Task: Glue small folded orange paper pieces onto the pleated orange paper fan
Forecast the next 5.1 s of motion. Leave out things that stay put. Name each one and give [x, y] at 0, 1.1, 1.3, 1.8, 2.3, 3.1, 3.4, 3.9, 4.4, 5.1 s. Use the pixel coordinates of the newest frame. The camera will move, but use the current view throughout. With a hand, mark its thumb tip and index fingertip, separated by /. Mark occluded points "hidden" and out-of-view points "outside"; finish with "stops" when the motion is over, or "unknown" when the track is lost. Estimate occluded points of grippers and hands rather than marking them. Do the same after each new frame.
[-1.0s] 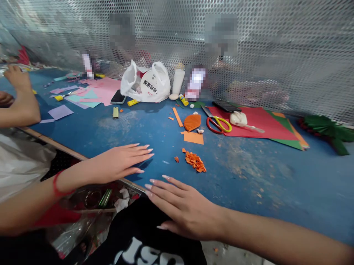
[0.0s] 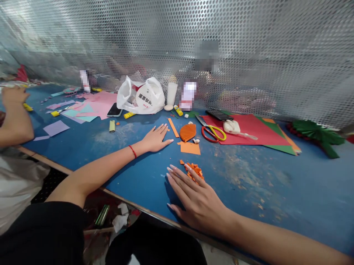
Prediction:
pleated orange paper fan: [188, 132] [188, 132] [188, 132] [188, 132] [188, 132] [188, 132] [188, 132] [188, 132] [181, 131] [170, 135]
orange paper rectangle: [190, 148] [190, 148] [187, 146] [187, 145] [164, 130] [155, 123] stops
orange paper strip: [174, 127] [174, 127] [174, 127] [174, 127] [171, 123] [169, 120] stops
left hand: [173, 141]/[169, 128] [175, 160]/[182, 146] [173, 160]/[181, 146] [176, 163]/[185, 148] [166, 153]/[164, 135] [176, 155]/[175, 138] [172, 149]/[160, 131] [173, 149]/[177, 139] [173, 147]/[176, 141] [171, 133]/[172, 138]
right hand: [171, 204]/[167, 178] [174, 215]/[162, 204] [176, 226]/[162, 214] [177, 246]/[164, 237] [180, 242]/[167, 227] [184, 235]/[168, 224] [180, 232]/[168, 224] [203, 132]/[199, 123] [181, 131]/[181, 128] [170, 124]/[171, 126]

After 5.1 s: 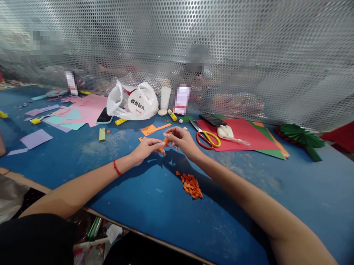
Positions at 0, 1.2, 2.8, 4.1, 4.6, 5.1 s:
pleated orange paper fan: [165, 144] [157, 151] [164, 157] stops
left hand: [166, 143]/[168, 148] [169, 158]/[174, 137] [177, 173]/[187, 148] unknown
right hand: [165, 134]/[165, 135] [158, 146]/[163, 150] unknown

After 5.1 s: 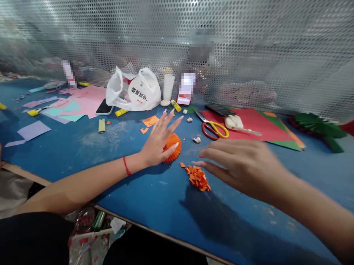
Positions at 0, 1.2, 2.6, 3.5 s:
pleated orange paper fan: [173, 148] [170, 152] [167, 157] [166, 158]
pile of small folded orange pieces: [198, 178] hidden [198, 151] [198, 152]
left hand: [179, 146]/[183, 119] [179, 149]/[182, 142] [176, 154]/[185, 149] [178, 156]/[184, 154]
right hand: [206, 171]/[204, 165] [188, 151]/[181, 148] [202, 139]/[195, 138] [197, 137]/[202, 139]

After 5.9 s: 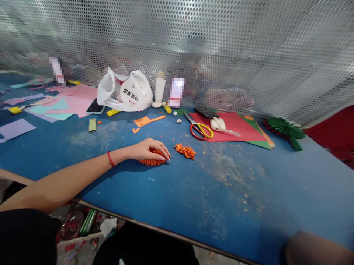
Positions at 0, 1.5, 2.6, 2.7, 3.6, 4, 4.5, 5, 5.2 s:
pleated orange paper fan: [153, 157] [163, 156] [159, 147] [156, 148] [158, 147] [161, 152] [155, 162] [156, 159] [155, 152]
left hand: [165, 160]/[169, 161] [157, 169]/[169, 153] [149, 118]/[158, 126] [148, 120]/[159, 126] [155, 131]/[167, 131] [164, 152]/[167, 136] [164, 156]/[166, 124] [165, 155]/[167, 127] [165, 148]/[164, 124]

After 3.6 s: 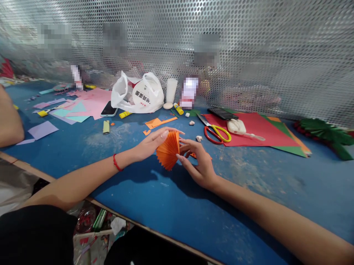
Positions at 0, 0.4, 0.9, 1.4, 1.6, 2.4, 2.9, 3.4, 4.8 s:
pleated orange paper fan: [169, 150] [173, 154] [166, 165] [168, 161] [168, 154] [170, 140] [174, 139] [173, 138] [178, 150]
left hand: [170, 135]/[182, 135] [179, 157]/[182, 141] [179, 163]/[181, 127] [180, 161]/[181, 131] [179, 154]/[178, 127] [175, 138]/[173, 127] [175, 148]/[176, 135] [175, 141]/[172, 134] [168, 130]/[168, 113]
right hand: [179, 158]/[180, 142] [186, 152]/[183, 154] [183, 154]/[184, 142] [183, 154]/[178, 145] [184, 148]/[183, 142] [181, 149]/[182, 143] [185, 145]/[188, 145] [184, 148]/[187, 150] [182, 148]/[189, 130]

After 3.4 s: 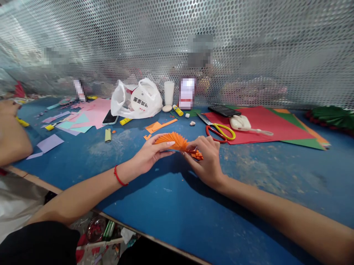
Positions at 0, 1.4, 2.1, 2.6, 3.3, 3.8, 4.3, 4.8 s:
pleated orange paper fan: [173, 141] [178, 153] [174, 153] stops
left hand: [173, 144]/[171, 137] [165, 134]/[164, 116] unknown
right hand: [184, 150]/[188, 152] [181, 150]/[188, 132] unknown

